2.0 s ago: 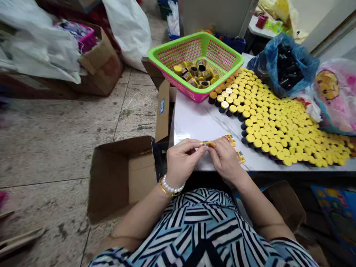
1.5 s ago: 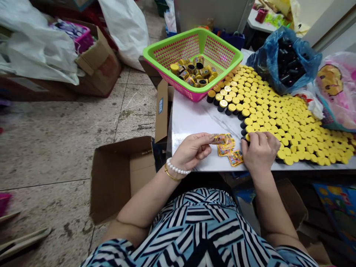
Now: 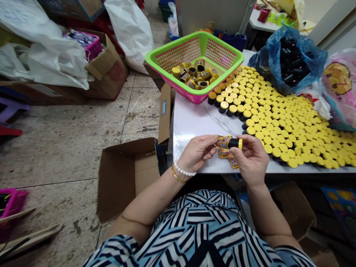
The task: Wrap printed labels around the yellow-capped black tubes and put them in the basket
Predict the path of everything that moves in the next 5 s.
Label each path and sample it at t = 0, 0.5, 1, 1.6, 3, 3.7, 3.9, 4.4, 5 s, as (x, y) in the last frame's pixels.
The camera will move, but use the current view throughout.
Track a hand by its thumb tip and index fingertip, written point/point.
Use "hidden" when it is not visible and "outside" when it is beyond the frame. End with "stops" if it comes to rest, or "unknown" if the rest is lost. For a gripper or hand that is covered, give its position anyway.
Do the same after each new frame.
yellow-capped black tube: (234, 143) (220, 145) (222, 146) (216, 150) hidden hidden hidden hidden hidden
printed yellow label sleeve: (223, 142) (218, 144) (220, 146) (218, 150) hidden hidden hidden hidden hidden
yellow-capped black tube: hidden hidden hidden hidden hidden (254, 141) (243, 135) (233, 129) (233, 129)
printed yellow label sleeve: hidden hidden hidden hidden hidden (230, 144) (230, 141) (221, 141) (218, 151)
left hand: (220, 137)/(221, 141) (228, 153)/(228, 141) (226, 152)/(228, 142) (220, 138)/(220, 147) (215, 139)/(216, 143) (228, 144)/(228, 142) (228, 141)/(226, 144) (216, 147)/(217, 143) (217, 153)/(214, 151)
right hand: (231, 148)/(239, 137) (228, 155)/(231, 139) (227, 155)/(231, 143) (221, 153)/(223, 147) (259, 113)/(259, 112) (253, 145)/(258, 140) (242, 139)/(244, 133) (232, 148)/(233, 138) (220, 153)/(219, 157)

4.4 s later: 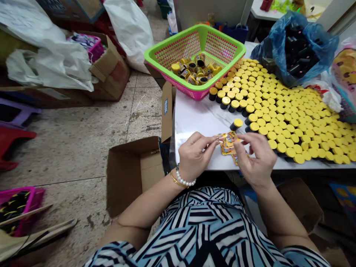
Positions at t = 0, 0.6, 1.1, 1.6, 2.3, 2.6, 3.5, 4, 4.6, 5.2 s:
yellow-capped black tube: (236, 125) (236, 125) (236, 125) (236, 125) (236, 125) (234, 125) (219, 134) (224, 141) (221, 148) (215, 146)
printed yellow label sleeve: (223, 137) (220, 147) (213, 144) (212, 142) (203, 143) (204, 136) (207, 136) (212, 139) (213, 149) (212, 145)
left hand: (218, 143)/(218, 139) (219, 149)/(216, 148) (210, 142)/(209, 145) (211, 144)/(209, 137) (204, 144)/(203, 141) (202, 138)/(202, 141) (207, 134)/(205, 136) (211, 145)/(206, 128) (217, 158)/(215, 144) (220, 154)/(220, 143)
right hand: (234, 143)/(235, 134) (222, 149)/(221, 153) (218, 151)/(221, 153) (214, 145)/(213, 149) (210, 151)/(207, 149) (231, 130)/(231, 119) (221, 138)/(225, 127) (222, 147)/(229, 136) (224, 156)/(227, 143) (221, 156)/(223, 147)

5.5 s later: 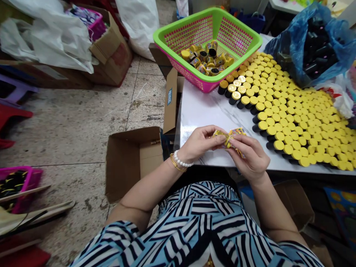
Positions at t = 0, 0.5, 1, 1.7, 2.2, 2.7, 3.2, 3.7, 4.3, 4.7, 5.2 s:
yellow-capped black tube: (224, 139) (223, 137) (218, 143) (216, 120) hidden hidden hidden hidden hidden hidden hidden
printed yellow label sleeve: (222, 137) (222, 136) (220, 142) (219, 119) hidden hidden hidden hidden hidden hidden hidden
printed yellow label sleeve: (220, 144) (220, 144) (220, 144) (220, 144) (220, 144) (227, 153) (250, 157) (243, 154) (246, 149) (241, 151) (241, 153)
left hand: (227, 137)/(229, 133) (224, 136)/(226, 133) (226, 127)/(219, 144) (212, 116)/(220, 127) (218, 140)/(220, 135) (222, 147)/(223, 147) (242, 159)/(237, 159) (246, 154)/(238, 153) (246, 152)/(236, 150) (241, 154)/(232, 152) (242, 153)/(235, 148)
right hand: (231, 149)/(230, 141) (227, 148)/(233, 133) (228, 144)/(229, 141) (220, 127)/(219, 122) (247, 136)/(242, 129) (245, 174)/(241, 163) (253, 157)/(249, 157) (247, 154)/(245, 155) (245, 155)/(244, 156) (241, 156)/(239, 161) (244, 156)/(242, 159)

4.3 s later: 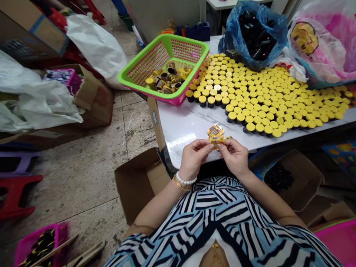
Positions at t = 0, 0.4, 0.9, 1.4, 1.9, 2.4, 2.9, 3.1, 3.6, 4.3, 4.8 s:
printed yellow label sleeve: (217, 142) (215, 144) (217, 146) (218, 144) (216, 140) (221, 135) (222, 135) (221, 134) (216, 139) (213, 137) (214, 146)
yellow-capped black tube: (249, 128) (249, 128) (249, 128) (249, 128) (248, 130) (237, 135) (233, 135) (230, 134) (219, 139) (215, 138) (215, 146)
left hand: (214, 144)/(210, 145) (213, 147)/(208, 147) (215, 146)/(211, 144) (219, 148)/(215, 146) (217, 138)/(213, 143) (222, 134)/(217, 137) (220, 131)/(218, 134) (219, 131)/(217, 135) (222, 143)/(221, 134) (220, 139)/(220, 130) (212, 133)/(217, 137)
right hand: (219, 146)/(221, 147) (217, 148)/(218, 152) (220, 147)/(221, 150) (219, 148)/(220, 153) (246, 132)/(249, 127) (241, 137)/(239, 126) (233, 135)/(235, 129) (230, 138)/(232, 130) (223, 146)/(223, 132) (220, 143)/(222, 134) (219, 149)/(216, 142)

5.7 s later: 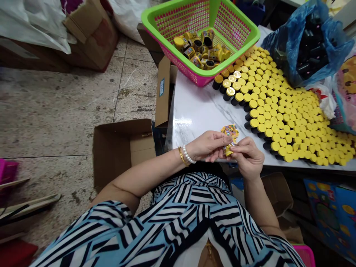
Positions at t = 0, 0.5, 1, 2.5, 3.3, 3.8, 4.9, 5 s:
printed yellow label sleeve: (228, 149) (229, 148) (232, 142) hidden hidden hidden hidden hidden
yellow-capped black tube: (228, 151) (229, 149) (232, 143) hidden hidden hidden hidden hidden
printed yellow label sleeve: hidden hidden hidden (243, 131) (232, 149) (231, 148) (227, 141) (228, 141)
left hand: (237, 137)/(229, 149) (237, 136)/(226, 150) (236, 138)/(230, 138) (243, 134)/(242, 133) (231, 153)/(230, 151) (228, 151)/(224, 141) (227, 139)/(222, 141) (229, 138)/(222, 140)
right hand: (232, 153)/(233, 150) (231, 153)/(233, 148) (236, 154)/(242, 142) (252, 159)/(253, 149) (235, 151)/(229, 156) (234, 152)/(231, 156) (257, 145)/(268, 138) (260, 150)/(264, 139)

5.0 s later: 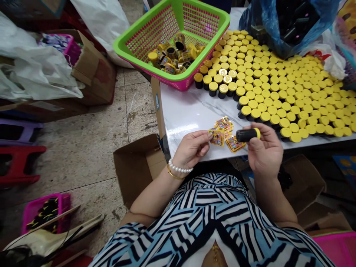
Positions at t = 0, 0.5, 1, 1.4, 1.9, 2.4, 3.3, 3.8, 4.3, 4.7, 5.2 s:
yellow-capped black tube: (248, 134) (236, 139) (231, 140) (219, 141) (221, 143) (220, 138) (218, 144) (210, 134) hidden hidden hidden
printed yellow label sleeve: (217, 137) (220, 137) (220, 138) (214, 140) (218, 142) (217, 137) (217, 142) (209, 133) hidden hidden hidden
printed yellow label sleeve: hidden hidden hidden hidden hidden hidden hidden hidden (221, 126) (225, 124) (231, 133)
left hand: (215, 134)/(212, 137) (218, 134)/(216, 137) (218, 135)/(218, 139) (220, 149)/(221, 135) (225, 152)/(228, 137) (225, 142)/(225, 135) (219, 136)/(219, 140) (214, 132)/(217, 139) (189, 51)/(170, 24) (224, 123)/(223, 125) (229, 139)/(230, 135)
right hand: (248, 139)/(254, 126) (239, 140)/(240, 132) (228, 145)/(237, 135) (223, 150)/(226, 136) (227, 150)/(229, 139) (223, 146)/(227, 136) (222, 146)/(223, 135) (213, 145)/(211, 129) (246, 120)/(246, 112) (245, 134)/(244, 129) (233, 135)/(230, 138)

